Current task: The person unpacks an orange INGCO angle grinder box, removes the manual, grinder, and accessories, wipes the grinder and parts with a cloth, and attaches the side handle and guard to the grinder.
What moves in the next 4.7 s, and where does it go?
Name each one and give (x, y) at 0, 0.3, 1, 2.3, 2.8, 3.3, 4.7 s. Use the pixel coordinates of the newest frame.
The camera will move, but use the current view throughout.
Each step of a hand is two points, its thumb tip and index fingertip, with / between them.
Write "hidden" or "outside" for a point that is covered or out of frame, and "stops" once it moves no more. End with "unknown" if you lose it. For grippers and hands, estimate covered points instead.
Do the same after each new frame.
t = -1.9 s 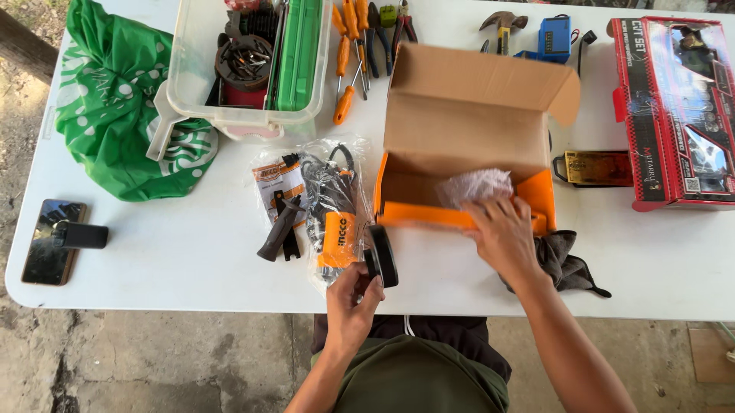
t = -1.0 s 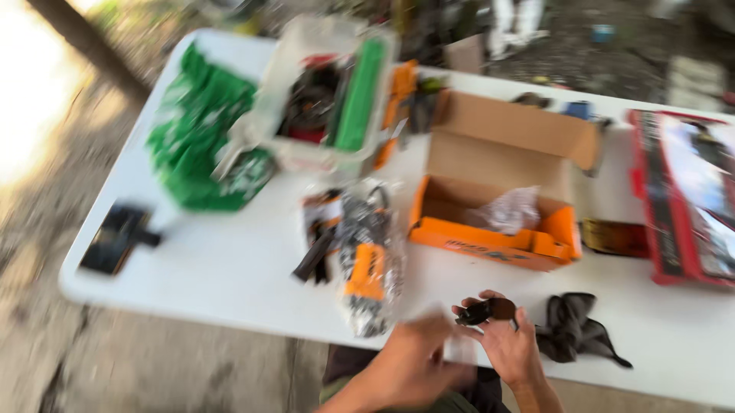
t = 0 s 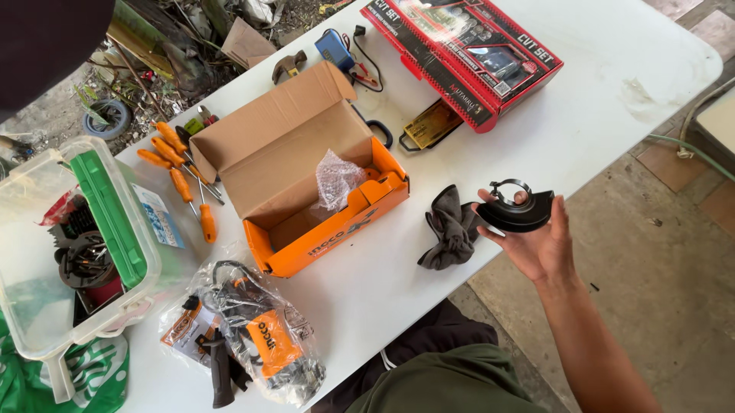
black wheel guard: (517, 211) (521, 212) (442, 231) (410, 299) (370, 329) (381, 319) (403, 266)
dark grey cloth: (449, 229) (449, 229) (376, 304) (304, 331) (397, 382) (355, 366) (405, 304)
left hand: (426, 340)/(424, 315) (459, 265)/(459, 241) (370, 297)/(369, 296) (307, 354)/(292, 322) (393, 383)/(396, 334) (355, 369)/(365, 338) (411, 341)/(396, 306)
right hand: (562, 199)/(519, 207) (570, 212)/(507, 179) (490, 232)/(423, 196) (472, 347)/(389, 242) (380, 386)/(339, 278) (407, 315)/(334, 258) (451, 242)/(389, 196)

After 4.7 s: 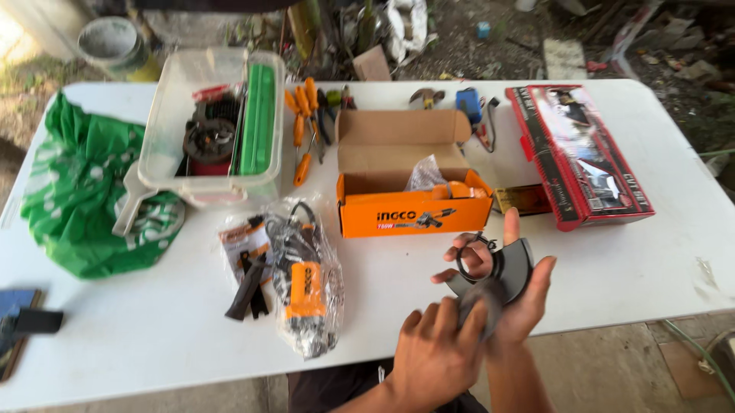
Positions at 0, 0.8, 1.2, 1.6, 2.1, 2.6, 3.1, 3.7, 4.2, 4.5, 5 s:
black wheel guard: (496, 273) (477, 274) (495, 283) (492, 298) (479, 309) (492, 314) (465, 290) (499, 277) (526, 282) (524, 280) (513, 282)
dark grey cloth: (480, 307) (472, 311) (474, 307) (456, 308) (451, 307) (434, 327) (457, 346) (414, 349) (292, 397) (214, 377) (243, 331)
black side handle: (246, 288) (246, 288) (246, 288) (246, 288) (246, 288) (246, 288) (246, 288) (246, 288) (246, 288) (246, 288) (258, 300)
left hand: (474, 340)/(478, 301) (470, 345)/(483, 323) (478, 339)/(482, 306) (459, 336)/(459, 306) (449, 323)/(454, 306) (449, 321)/(438, 314) (475, 361)/(464, 343) (414, 355)/(410, 334) (288, 381)/(295, 373) (212, 359)/(207, 362) (256, 329)/(234, 323)
right hand: (557, 267)/(508, 213) (515, 255)/(452, 244) (554, 264)/(507, 221) (542, 302)/(513, 243) (514, 297)/(491, 248) (528, 285)/(479, 260) (491, 262)/(453, 270) (527, 251)/(506, 258) (542, 259)/(542, 272) (539, 260)/(539, 269) (515, 278)/(514, 279)

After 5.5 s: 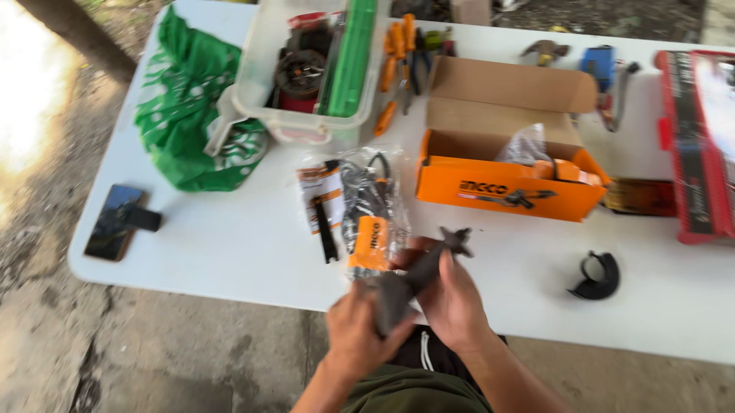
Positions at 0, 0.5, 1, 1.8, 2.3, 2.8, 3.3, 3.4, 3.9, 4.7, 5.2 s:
dark grey cloth: (390, 302) (428, 303) (462, 316) (538, 319) (519, 264) (529, 268) (517, 302) (528, 301) (497, 301) (513, 272) (484, 270)
black side handle: (432, 262) (518, 251) (694, 271) (614, 256) (573, 242) (586, 225) (593, 230) (589, 231) (569, 236) (567, 230) (620, 251)
left hand: (412, 312)/(381, 284) (436, 313)/(431, 299) (459, 337)/(465, 305) (543, 336)/(563, 298) (512, 283)/(517, 271) (524, 276)/(526, 264) (536, 317)/(546, 290) (529, 308)/(531, 290) (514, 308)/(524, 284) (505, 288)/(505, 272) (485, 287)/(487, 245)
right hand: (452, 260)/(417, 247) (541, 226)/(525, 230) outside/(733, 262) (660, 246)/(628, 235) (605, 220)/(585, 222) (602, 187)/(589, 210) (663, 197)/(633, 228) (634, 190)/(615, 226) (585, 222)/(562, 210) (548, 235)/(535, 233) (574, 250)/(585, 253)

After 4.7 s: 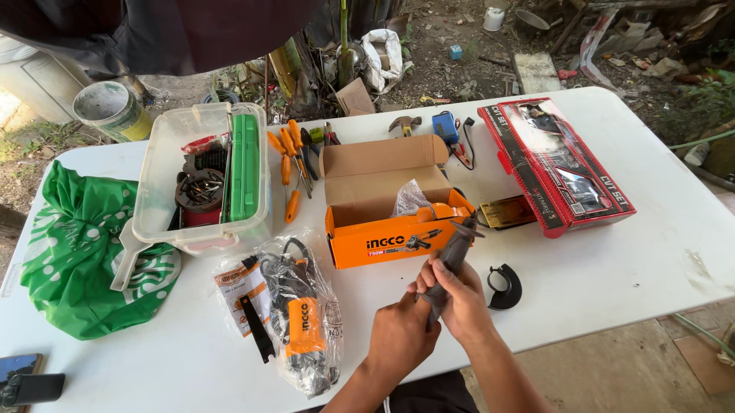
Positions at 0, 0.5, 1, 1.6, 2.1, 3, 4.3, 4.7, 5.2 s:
dark grey cloth: (432, 305) (396, 315) (407, 303) (367, 309) (429, 350) (414, 356) (212, 361) (206, 383) (206, 383)
black side handle: (454, 256) (496, 259) (446, 306) (459, 292) (419, 308) (439, 304) (486, 285) (479, 279) (479, 279)
left hand: (431, 323)/(425, 308) (399, 331)/(392, 292) (425, 310)/(401, 296) (349, 283)/(376, 276) (430, 325)/(426, 292) (427, 357)/(422, 339) (222, 367)/(191, 367) (261, 352)/(254, 361) (275, 362)/(254, 366)
right hand: (440, 265)/(432, 267) (465, 270)/(473, 270) (444, 297)/(447, 286) (442, 311)/(447, 304) (464, 308)/(413, 334) (450, 300)/(434, 288) (496, 270)/(506, 272) (441, 293)/(447, 294) (314, 355)/(312, 342)

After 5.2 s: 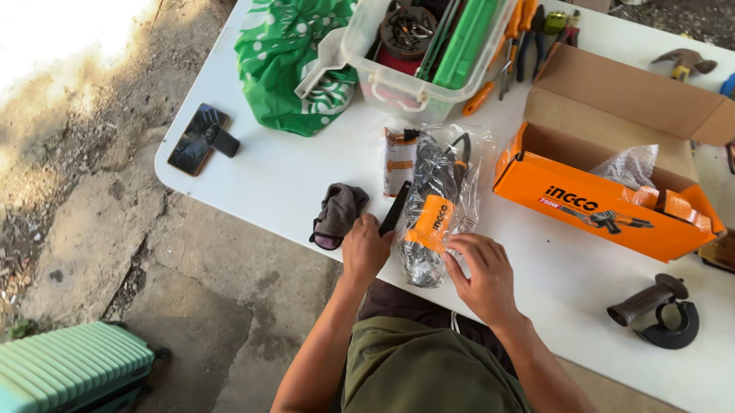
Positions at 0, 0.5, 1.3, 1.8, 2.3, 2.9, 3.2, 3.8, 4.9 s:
dark grey cloth: (339, 215) (339, 215) (346, 224) (569, 267) (519, 265) (576, 302) (602, 336) (548, 338) (413, 274)
flat black spanner wrench: (394, 209) (409, 268) (538, 266) (545, 304) (613, 280) (609, 277) (656, 319) (658, 314) (734, 358)
left hand: (392, 234)/(374, 226) (396, 268)/(390, 276) (317, 203)/(330, 202) (550, 243)/(562, 219) (510, 247)/(514, 223) (593, 279)/(570, 278) (620, 335)/(594, 299) (555, 320)/(538, 309) (398, 237)/(404, 241)
right hand: (445, 257)/(451, 245) (435, 264)/(426, 244) (544, 289)/(503, 292) (573, 316)/(503, 303) (649, 321)/(569, 295) (612, 336)/(612, 314) (644, 312)/(626, 302) (681, 304)/(648, 289) (698, 360)/(706, 368)

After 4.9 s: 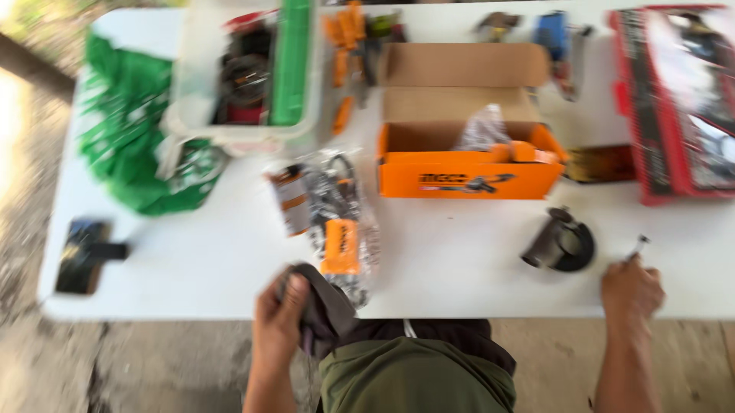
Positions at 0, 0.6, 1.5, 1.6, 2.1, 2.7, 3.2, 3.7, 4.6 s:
dark grey cloth: (322, 307) (241, 243) (228, 268) stops
flat black spanner wrench: (635, 254) (601, 239) (591, 257) stops
orange and black angle grinder: (340, 235) (340, 235) (344, 244) (351, 251) (405, 306) (400, 321) (402, 316) (382, 299) (329, 258)
clear plastic bag: (342, 226) (342, 226) (339, 233) (343, 239) (395, 294) (391, 318) (392, 325) (406, 304) (458, 100)
left hand: (298, 277)/(311, 276) (254, 237)/(224, 239) (364, 285)/(334, 269) (375, 292)/(340, 270) (365, 338)/(359, 329) (379, 254)/(392, 244) (393, 297)/(390, 248) (372, 283)/(365, 248) (247, 247)/(274, 228)
right hand: (619, 263)/(628, 267) (624, 245)/(624, 244) (348, 253)/(348, 245) (351, 255)/(350, 247) (401, 316)/(396, 297) (412, 366)/(398, 316) (414, 373)/(401, 319) (431, 345)/(423, 282) (561, 120)/(564, 119)

